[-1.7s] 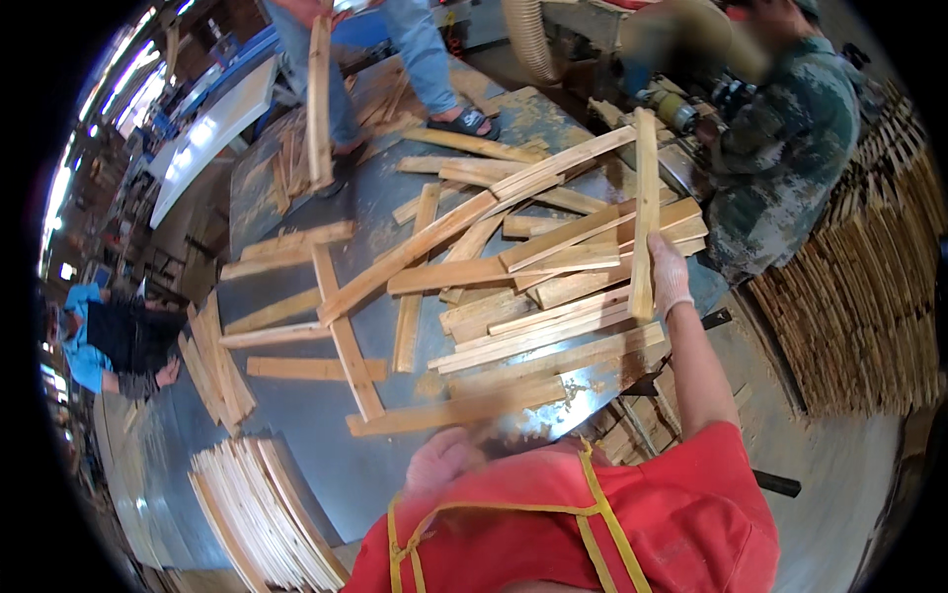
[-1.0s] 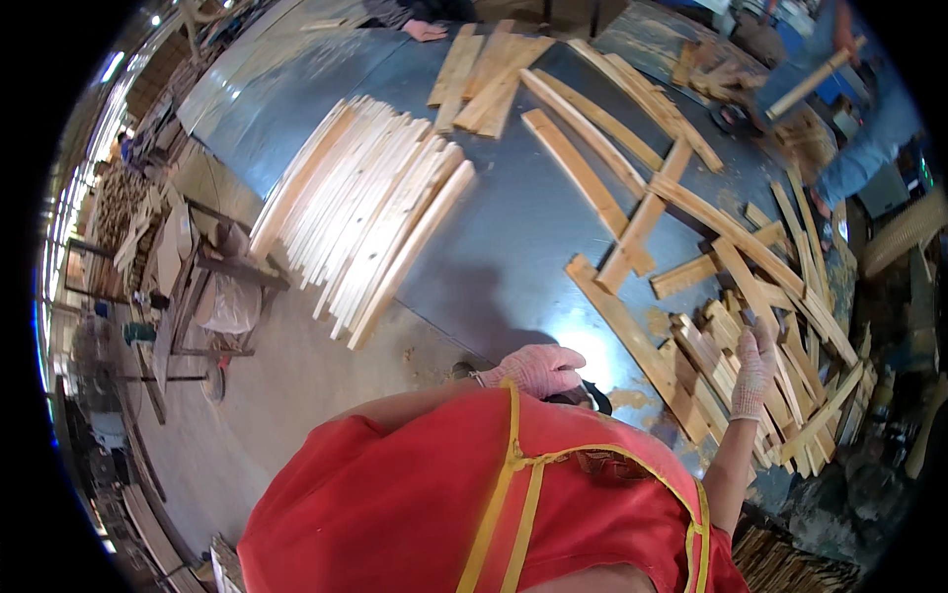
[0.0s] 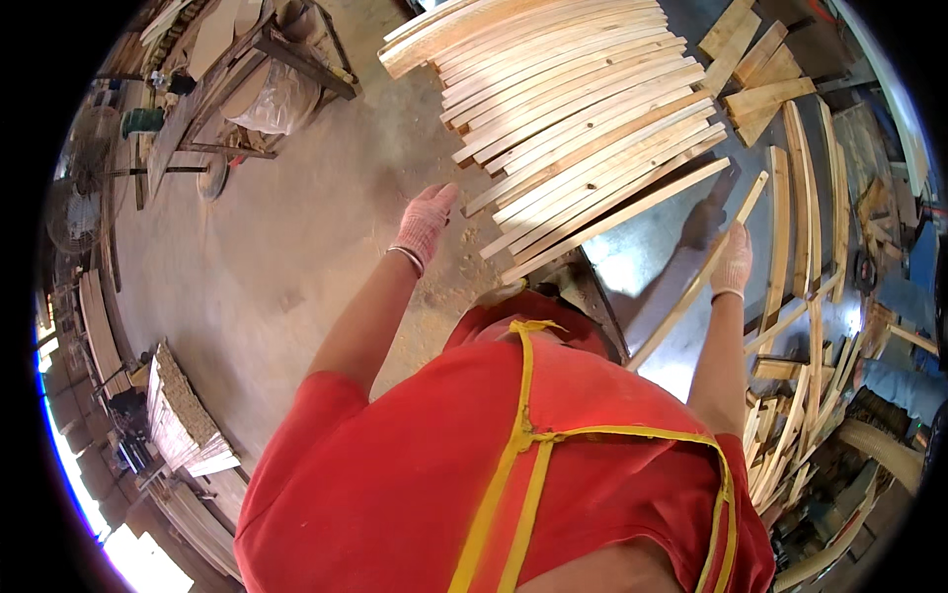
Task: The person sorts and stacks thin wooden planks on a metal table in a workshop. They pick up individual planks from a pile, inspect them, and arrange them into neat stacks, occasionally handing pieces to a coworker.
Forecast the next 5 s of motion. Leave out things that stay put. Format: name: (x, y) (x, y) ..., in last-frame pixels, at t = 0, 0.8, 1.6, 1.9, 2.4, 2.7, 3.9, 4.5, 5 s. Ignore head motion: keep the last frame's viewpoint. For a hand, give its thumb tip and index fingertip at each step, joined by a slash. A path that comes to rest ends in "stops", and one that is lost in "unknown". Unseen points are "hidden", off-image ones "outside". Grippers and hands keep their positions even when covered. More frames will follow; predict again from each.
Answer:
bunch of pale planks: (604, 185) (641, 204) (625, 180) (631, 193) (628, 187) (623, 187) (607, 112) (539, 34) (539, 34)
left hand: (452, 187)/(452, 189) (677, 181)/(642, 146) (561, 160)/(587, 144) (494, 75)/(511, 40) (471, 95)/(456, 65) (518, 144)/(526, 94) (499, 60)/(498, 18) outside (589, 184)/(629, 152)
right hand: (735, 222)/(726, 220) (700, 184)/(700, 186) (613, 260)/(650, 235) (629, 260)/(652, 250) (697, 176)/(727, 164) (689, 117)/(686, 94) (557, 147)/(558, 152) (546, 79)/(562, 81) (715, 336)/(720, 334)

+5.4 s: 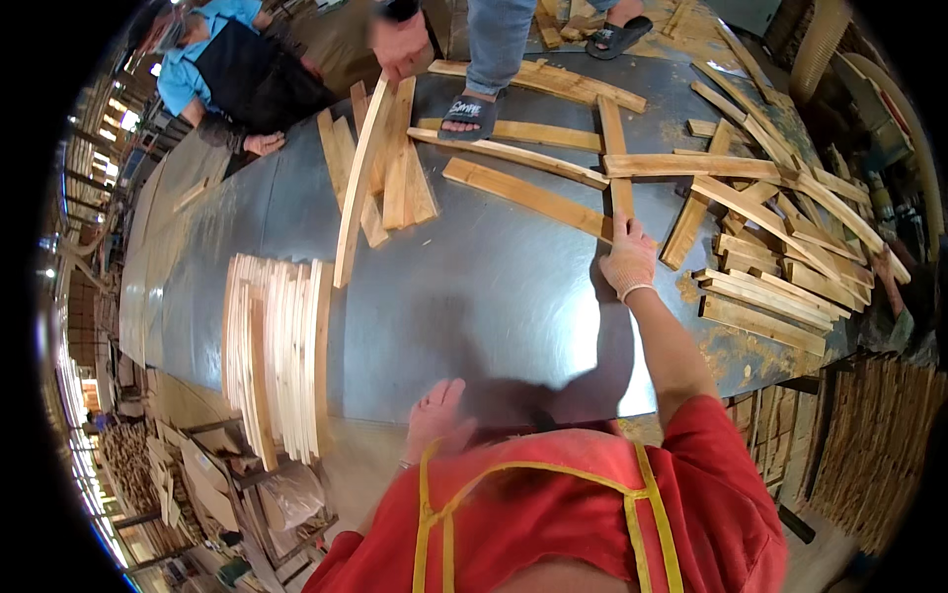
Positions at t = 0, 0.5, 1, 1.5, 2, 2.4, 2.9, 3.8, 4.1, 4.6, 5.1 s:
tan wooden plank: (616, 170) (503, 336) (412, 373) (336, 352) (336, 360) (336, 360) (336, 360) hidden hidden hidden hidden
orange-brown wooden plank: (530, 199) (530, 199) (530, 199) (530, 199) (529, 201) (491, 238) (415, 302) hidden hidden hidden hidden
curved wooden plank: (511, 154) (511, 154) (511, 154) (511, 154) (511, 154) (511, 154) (513, 185) (370, 354) (339, 373) (339, 362) hidden
left hand: (470, 423)/(456, 383) (474, 402)/(472, 384) (402, 443)/(397, 433) (355, 406)/(329, 382) (410, 281)/(389, 254) (470, 295)/(467, 282) (423, 314)/(417, 306) (379, 393)/(368, 381) (352, 405)/(335, 392) (354, 382)/(332, 364) (354, 386)/(333, 363)
right hand: (599, 248)/(623, 213) (486, 404)/(483, 390) (475, 414)/(477, 394) (471, 402)/(470, 380) (494, 210)/(503, 190) (494, 235)/(498, 214) (535, 221)/(540, 223) (416, 415)/(414, 402) (461, 365)/(467, 334) (478, 370)/(477, 333) (326, 299)/(321, 289)

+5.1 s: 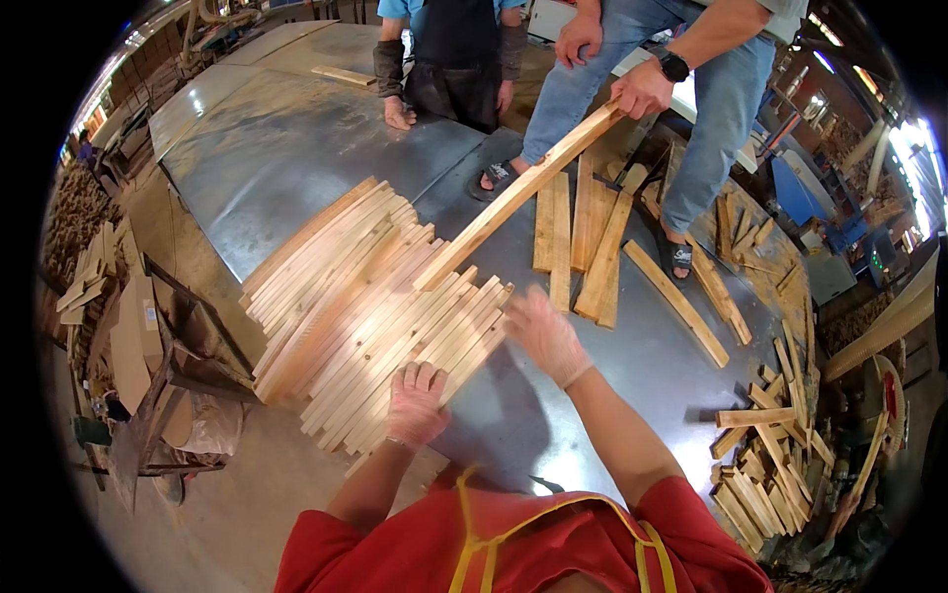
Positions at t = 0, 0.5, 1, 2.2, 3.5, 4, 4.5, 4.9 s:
orange-tinted wooden plank: (518, 193) (504, 207) (670, 331) (834, 297) (669, 402) (671, 404) (650, 412) (756, 312)
right hand: (511, 323)/(509, 309) (473, 242)/(475, 228) (652, 395)/(610, 338) (797, 332)/(821, 323) (638, 452)/(663, 444) (633, 446)/(636, 440) (599, 458)/(599, 447) (716, 378)/(719, 367)

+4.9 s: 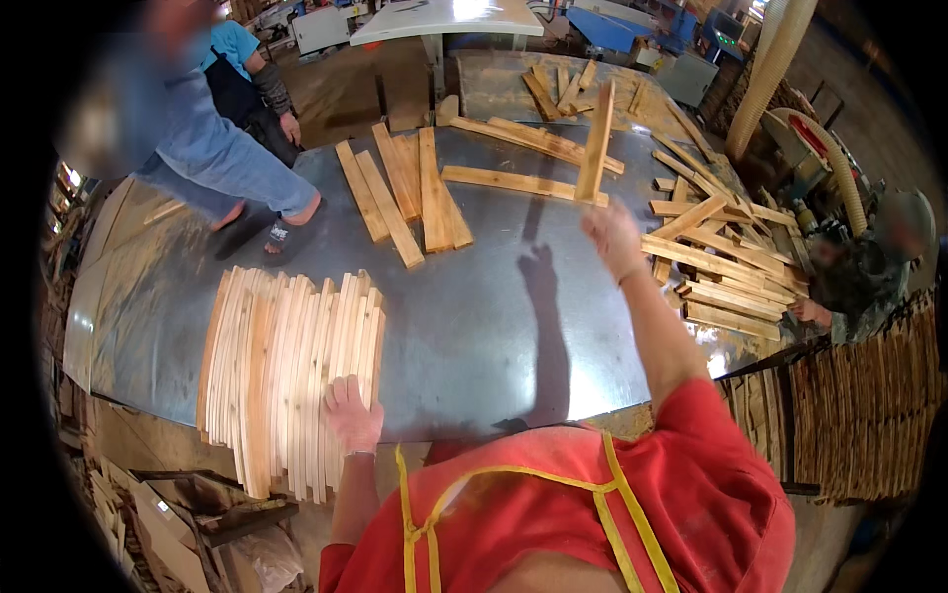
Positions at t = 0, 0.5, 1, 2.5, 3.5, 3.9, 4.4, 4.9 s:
orange-tinted wooden plank: (595, 142) (591, 111) stops
left hand: (369, 407)/(348, 383) (371, 408)/(347, 382) (537, 578)/(595, 557) outside outside/(586, 569) (386, 453)/(391, 425) (452, 420)/(457, 413) (493, 404)/(489, 388)
right hand: (580, 220)/(580, 208) (491, 418)/(484, 407) (499, 408)/(487, 397) (497, 401)/(491, 396) (527, 338)/(519, 319) (754, 186)/(739, 112) (869, 253)/(890, 190) (853, 328)/(894, 230)

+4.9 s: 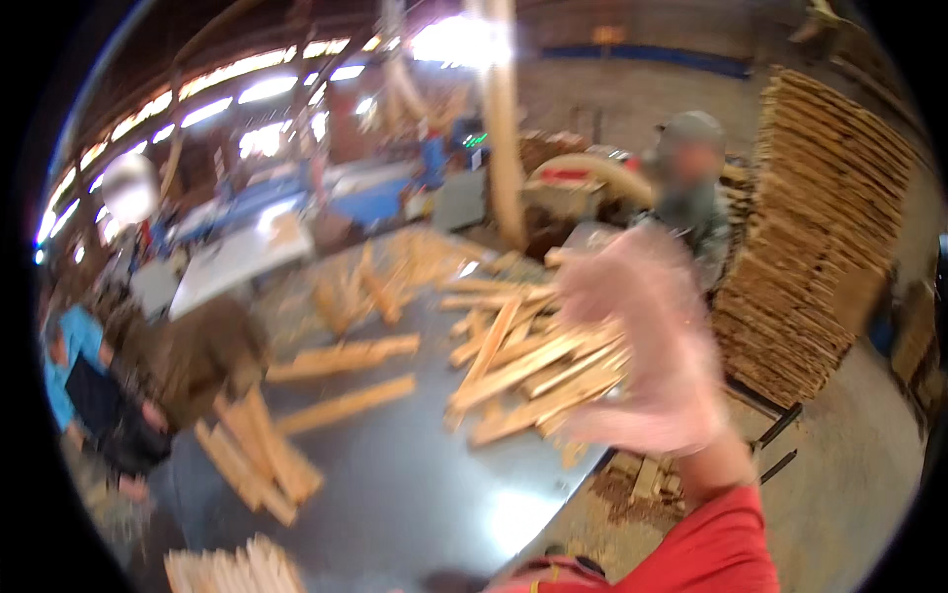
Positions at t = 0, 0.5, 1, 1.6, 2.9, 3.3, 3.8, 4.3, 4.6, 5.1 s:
left hand: outside/(397, 588) (453, 522)/(439, 515) (481, 491)/(465, 486) (465, 470)/(444, 465) (470, 474)/(454, 466) (470, 484)/(454, 476) (474, 471)/(459, 461) (462, 482)/(448, 473) (465, 488)/(442, 473) (467, 488)/(443, 477)
right hand: (572, 417)/(579, 253) (585, 461)/(577, 449) (579, 465)/(570, 456) (575, 424)/(575, 417) (575, 435)/(576, 421) (579, 430)/(582, 420) stops

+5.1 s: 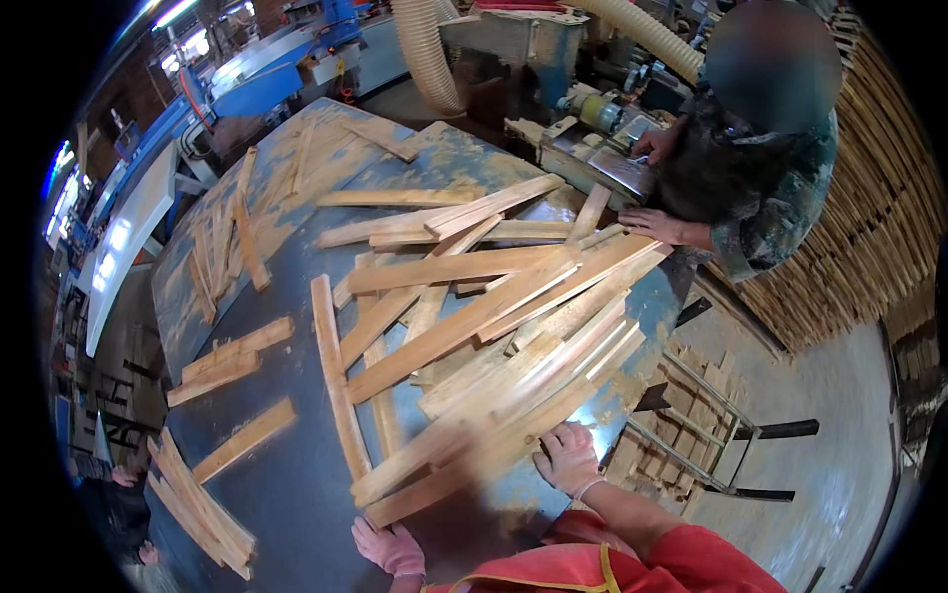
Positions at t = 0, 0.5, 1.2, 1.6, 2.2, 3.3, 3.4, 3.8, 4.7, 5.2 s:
left hand: (394, 523)/(363, 515) (401, 525)/(368, 518) (399, 515)/(376, 507) (404, 504)/(383, 496) (411, 494)/(392, 486) (400, 519)/(387, 514) (400, 520)/(387, 515) (386, 524)/(373, 520) stops

